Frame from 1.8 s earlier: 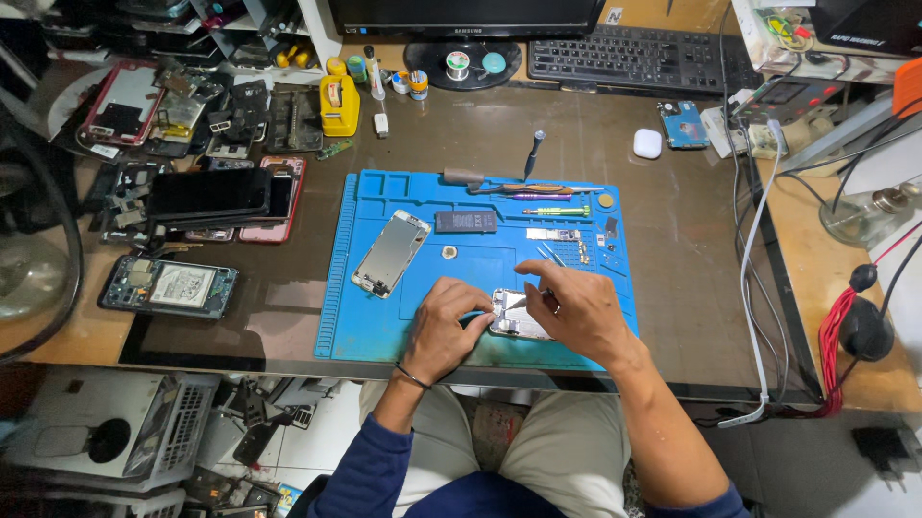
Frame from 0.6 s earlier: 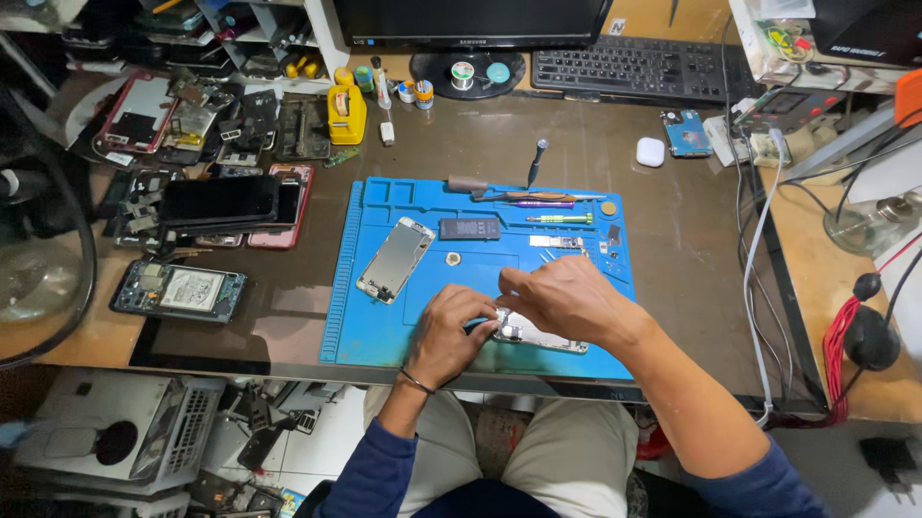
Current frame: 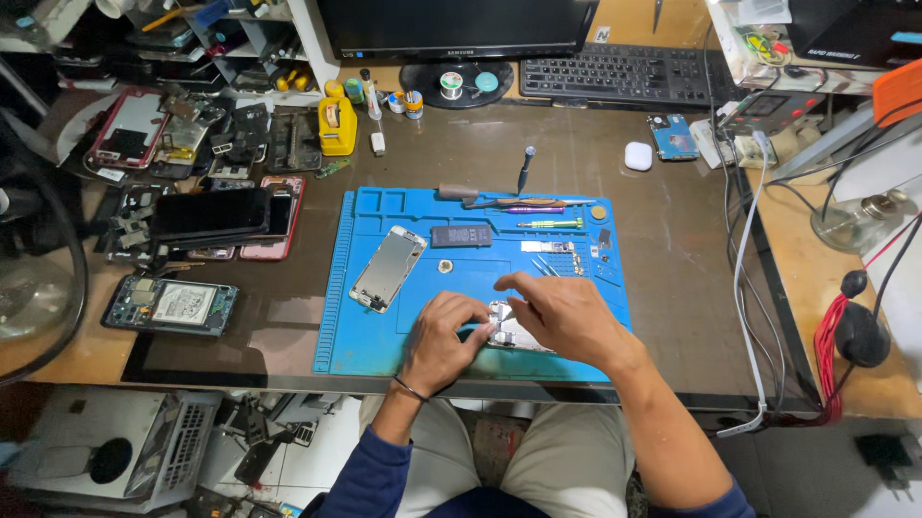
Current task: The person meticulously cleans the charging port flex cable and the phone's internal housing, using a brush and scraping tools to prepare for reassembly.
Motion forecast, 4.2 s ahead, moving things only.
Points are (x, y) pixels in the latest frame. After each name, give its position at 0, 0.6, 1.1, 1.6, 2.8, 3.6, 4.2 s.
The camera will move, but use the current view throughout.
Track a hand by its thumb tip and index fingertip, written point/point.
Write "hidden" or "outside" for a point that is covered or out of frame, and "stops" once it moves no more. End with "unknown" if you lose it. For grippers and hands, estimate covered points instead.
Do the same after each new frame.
silver precision screwdriver: (511, 311) (519, 310) (525, 311) (524, 313) (505, 289) (492, 293) (492, 293)
left hand: (493, 327)/(487, 327) (494, 329)/(488, 325) (493, 329)/(487, 326) (492, 328)/(489, 325) (486, 316)/(484, 314) (510, 317)/(513, 319) (507, 299)/(510, 304)
right hand: (513, 302)/(506, 291) (519, 306)/(504, 287) (526, 300)/(514, 289) (531, 301)/(516, 289) (527, 290)/(516, 289) (504, 323)/(512, 317) (502, 311)/(509, 302)

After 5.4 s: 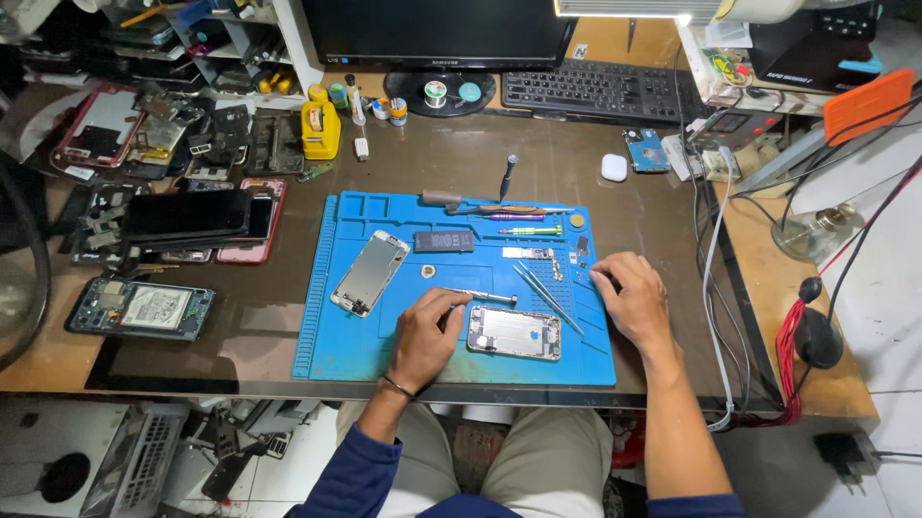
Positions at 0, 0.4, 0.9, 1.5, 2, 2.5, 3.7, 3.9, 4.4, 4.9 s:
silver precision screwdriver: (484, 296) (484, 296) (484, 296) (484, 296) (478, 289) (508, 288) (491, 296) (493, 296) (499, 297) (491, 299)
left hand: (459, 308)/(474, 297) (459, 309)/(471, 300) (461, 315)/(471, 303) (465, 316)/(470, 305) (470, 322)/(474, 307) (469, 324)/(474, 309) (475, 329)/(474, 308) stops
right hand: (593, 273)/(595, 271) (588, 279)/(586, 273) (593, 276)/(589, 270) (549, 300)/(547, 297) (501, 295)/(512, 291) (559, 274)/(557, 279) (489, 292)/(496, 285) (492, 293)/(500, 286) (493, 296)/(502, 290) (490, 281)/(511, 285)

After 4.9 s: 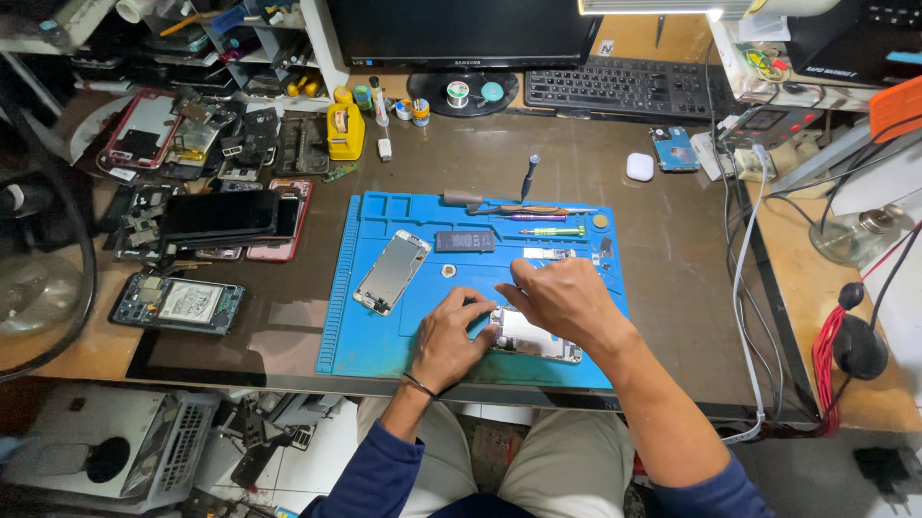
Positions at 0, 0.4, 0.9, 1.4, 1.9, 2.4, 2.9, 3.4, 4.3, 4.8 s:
right hand: (510, 283)/(531, 287) (509, 297)/(522, 289) (499, 282)/(492, 278) (508, 280)/(500, 273) (505, 293)/(507, 279) (517, 282)/(509, 274) (513, 283)/(512, 277) (533, 287)/(525, 275) (524, 285)/(513, 274) (501, 283)/(502, 279)

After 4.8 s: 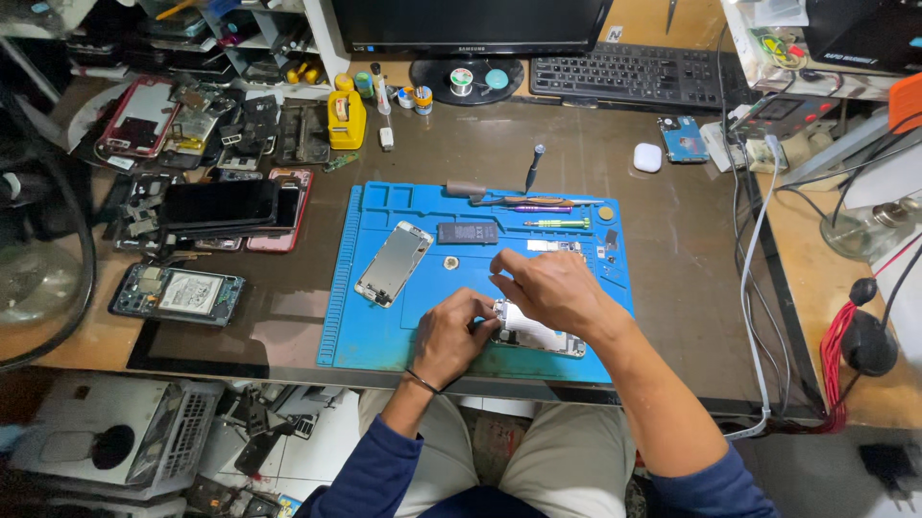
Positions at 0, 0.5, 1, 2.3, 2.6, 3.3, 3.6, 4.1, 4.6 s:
silver precision screwdriver: (509, 295) (506, 296) (515, 287) (535, 292) (537, 294) (522, 302) (531, 299) (530, 298) (516, 296)
left hand: (496, 322)/(492, 320) (496, 322)/(492, 320) (497, 304)/(484, 318) (492, 301)/(479, 310) (494, 311)/(489, 310) (497, 317)/(491, 312) stops
right hand: (506, 277)/(506, 272) (502, 274)/(506, 272) (504, 289)/(520, 284) (527, 286)/(515, 271) (532, 285)/(519, 275) (530, 291)/(516, 276) (538, 287)/(526, 270) (527, 288)/(514, 273) (519, 282)/(512, 274)

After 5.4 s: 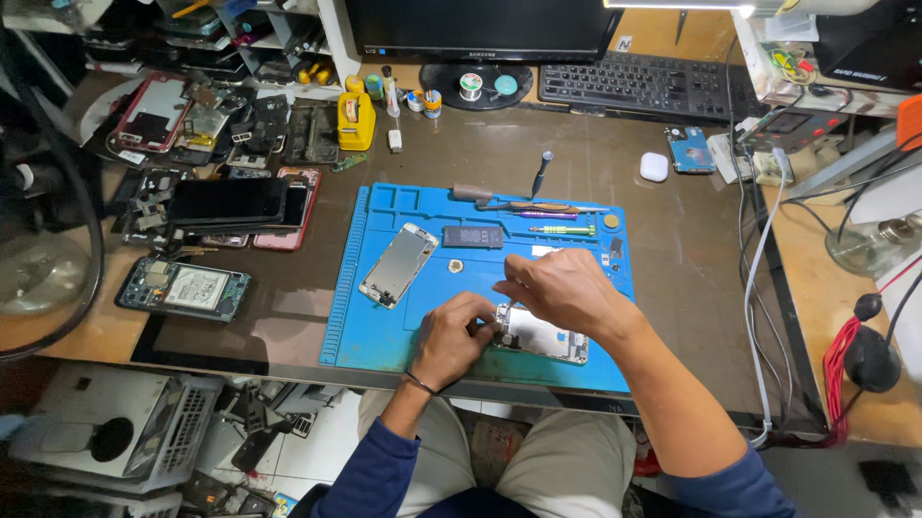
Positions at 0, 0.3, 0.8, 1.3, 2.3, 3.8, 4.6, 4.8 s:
silver precision screwdriver: (510, 304) (512, 301) (519, 295) (527, 304) (531, 305) (530, 308) (512, 315) (511, 314)
left hand: (499, 322)/(495, 322) (492, 305)/(490, 311) (491, 302)/(486, 312) (495, 314)/(496, 312) (498, 321)/(496, 316) stops
right hand: (513, 284)/(522, 281) (513, 293)/(522, 292) (506, 292)/(505, 278) (525, 296)/(513, 278) (530, 297)/(522, 278) (530, 301)/(525, 283) (511, 305)/(539, 304) (508, 308)/(527, 303)

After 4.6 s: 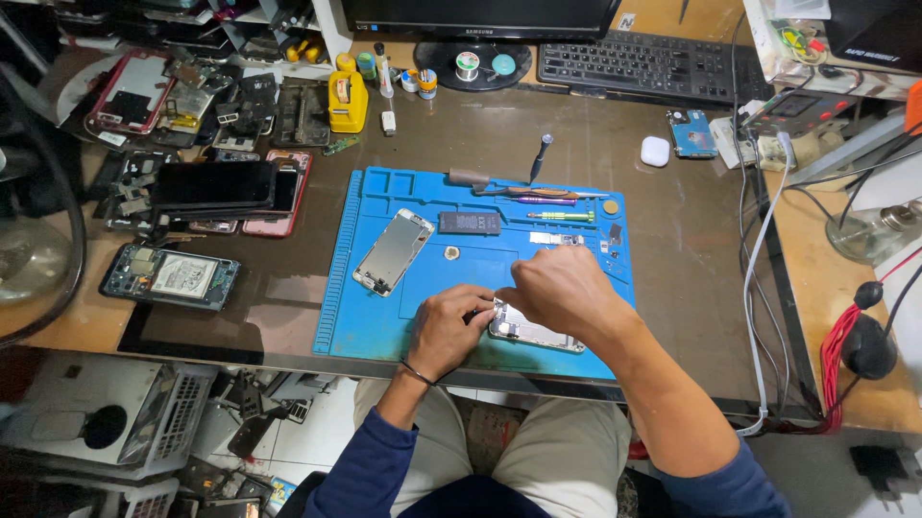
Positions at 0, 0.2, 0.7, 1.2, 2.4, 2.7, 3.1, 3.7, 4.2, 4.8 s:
silver precision screwdriver: (509, 304) (508, 302) (505, 299) (502, 295) (509, 297) (516, 295) stops
right hand: (508, 293)/(537, 293) (505, 297)/(524, 292) (496, 287)/(492, 280) (510, 286)/(509, 281) (509, 279)/(503, 273) (516, 284)/(501, 271) (521, 288)/(508, 270) stops

